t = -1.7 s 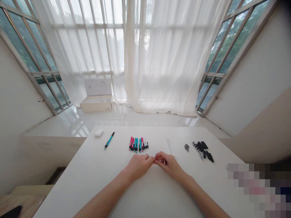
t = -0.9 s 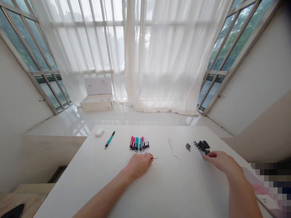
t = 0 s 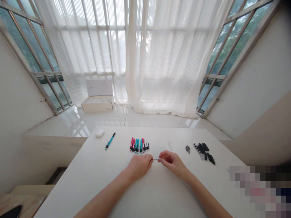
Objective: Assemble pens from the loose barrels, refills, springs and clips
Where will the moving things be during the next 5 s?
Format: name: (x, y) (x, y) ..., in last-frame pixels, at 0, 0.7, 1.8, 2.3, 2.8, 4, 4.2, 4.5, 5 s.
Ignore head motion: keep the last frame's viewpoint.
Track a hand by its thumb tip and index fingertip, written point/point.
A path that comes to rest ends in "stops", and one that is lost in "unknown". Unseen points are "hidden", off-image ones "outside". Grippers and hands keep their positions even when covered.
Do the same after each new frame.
black pen grip: hidden hidden hidden hidden (167, 153) (162, 157) (159, 158) (156, 159) (156, 161)
silver pen tip: (159, 159) (184, 156) stops
right hand: (159, 160)/(160, 160) (185, 156)/(185, 157) (203, 155)/(207, 157) (204, 157)/(207, 158) (172, 155)/(171, 154) (166, 158)/(165, 157) (164, 160)/(163, 159) (161, 161)/(159, 160) (160, 161)/(161, 164)

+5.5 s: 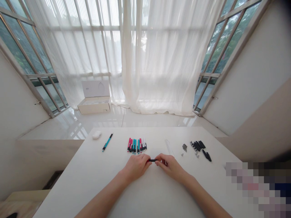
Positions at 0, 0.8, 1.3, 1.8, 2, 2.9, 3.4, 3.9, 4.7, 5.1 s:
silver pen tip: (182, 154) (182, 154) (182, 154) (182, 154) (182, 154) (158, 159) (158, 158) hidden hidden hidden
right hand: (156, 163)/(156, 165) (156, 164)/(155, 162) (157, 163)/(155, 163) (180, 150)/(182, 153) (182, 154)/(181, 156) (158, 160)/(157, 160) (158, 160)/(157, 163) (159, 159)/(159, 164) (159, 159)/(160, 164) (159, 159)/(165, 167)

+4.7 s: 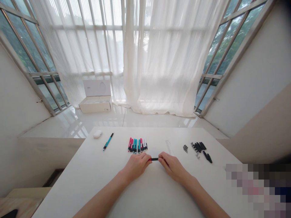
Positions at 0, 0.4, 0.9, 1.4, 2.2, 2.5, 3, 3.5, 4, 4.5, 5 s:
red pen barrel: (150, 159) (149, 160) (151, 158) (115, 135) (109, 140) (106, 142) stops
red pen barrel: (130, 144) (130, 144) (130, 144) (130, 144) (130, 144) (130, 141) (125, 144) (131, 141) (150, 159) (151, 161) (151, 161)
black pen grip: (155, 159) (154, 160) (156, 159) (119, 130) (110, 135) stops
thin pen refill: hidden hidden hidden hidden hidden hidden hidden (176, 151) (168, 151) (166, 151) (156, 161)
left hand: (150, 161)/(150, 162) (150, 160)/(150, 162) (150, 160)/(152, 160) (116, 137)/(119, 137) (111, 140)/(111, 138) (130, 146)/(133, 143) (125, 144)/(125, 146) (134, 143)/(136, 142) (148, 161)/(150, 161) (150, 163)/(151, 163) (150, 164)/(150, 163)
right hand: (160, 159)/(161, 164) (160, 159)/(165, 167) (160, 157)/(166, 166) (164, 154)/(165, 160) (170, 150)/(172, 156) (175, 149)/(173, 152) (177, 151)/(178, 154) (178, 151)/(178, 153) (166, 152)/(167, 152) (164, 153)/(164, 153) (158, 162)/(157, 163)

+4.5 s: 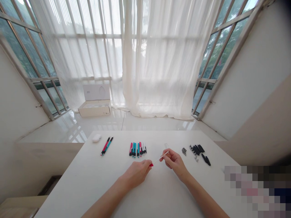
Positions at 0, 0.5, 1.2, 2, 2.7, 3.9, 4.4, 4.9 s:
thin pen refill: (164, 154) (155, 165) (154, 167) (155, 163) (154, 164) (153, 167) stops
small pen spring: hidden hidden hidden hidden (182, 153) (155, 167) stops
right hand: (163, 156)/(163, 157) (157, 166)/(156, 167) (155, 168)/(155, 173) (186, 154)/(185, 155) (183, 155)/(183, 157) (158, 168)/(157, 170) (155, 170)/(156, 170) (198, 148)/(198, 149)

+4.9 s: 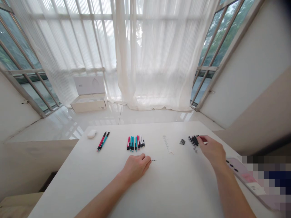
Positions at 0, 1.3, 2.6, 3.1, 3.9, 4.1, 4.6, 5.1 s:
black pen grip: hidden (186, 145) (156, 160) (152, 158) stops
right hand: (197, 139)/(197, 139) (185, 142)/(182, 142) (152, 162)/(154, 161) (155, 160)/(155, 159) (155, 158)/(157, 164) (154, 161)/(153, 159) (155, 162)/(154, 161) (172, 143)/(171, 145)

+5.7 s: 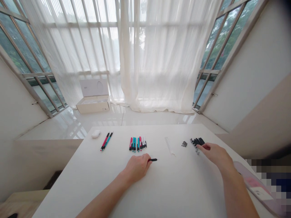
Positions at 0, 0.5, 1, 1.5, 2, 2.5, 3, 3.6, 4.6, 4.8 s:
red pen barrel: (149, 160) (149, 160) (148, 158) (149, 158) (150, 158) (150, 158) (149, 157) (125, 137) (111, 144) (111, 144)
black pen grip: (154, 160) (154, 160) (154, 158) (154, 157) (154, 158) (155, 158) (155, 157) (129, 132) (113, 137) (113, 137)
silver pen tip: (198, 153) (187, 150) (159, 158) hidden hidden hidden hidden hidden hidden hidden
left hand: (150, 162)/(149, 162) (150, 162)/(150, 162) (149, 162)/(150, 161) (150, 160)/(150, 160) (150, 159)/(150, 160) (150, 159)/(150, 160) (149, 158)/(149, 160) (125, 140)/(127, 136) (131, 146)/(133, 145) (130, 145)/(129, 147)
right hand: (197, 147)/(202, 152) (187, 150)/(188, 153) (159, 159)/(159, 159) (159, 156)/(160, 162) (159, 157)/(163, 165) (159, 156)/(162, 163) (159, 155)/(163, 165) (165, 148)/(164, 153) (175, 148)/(172, 150) (176, 148)/(176, 151)

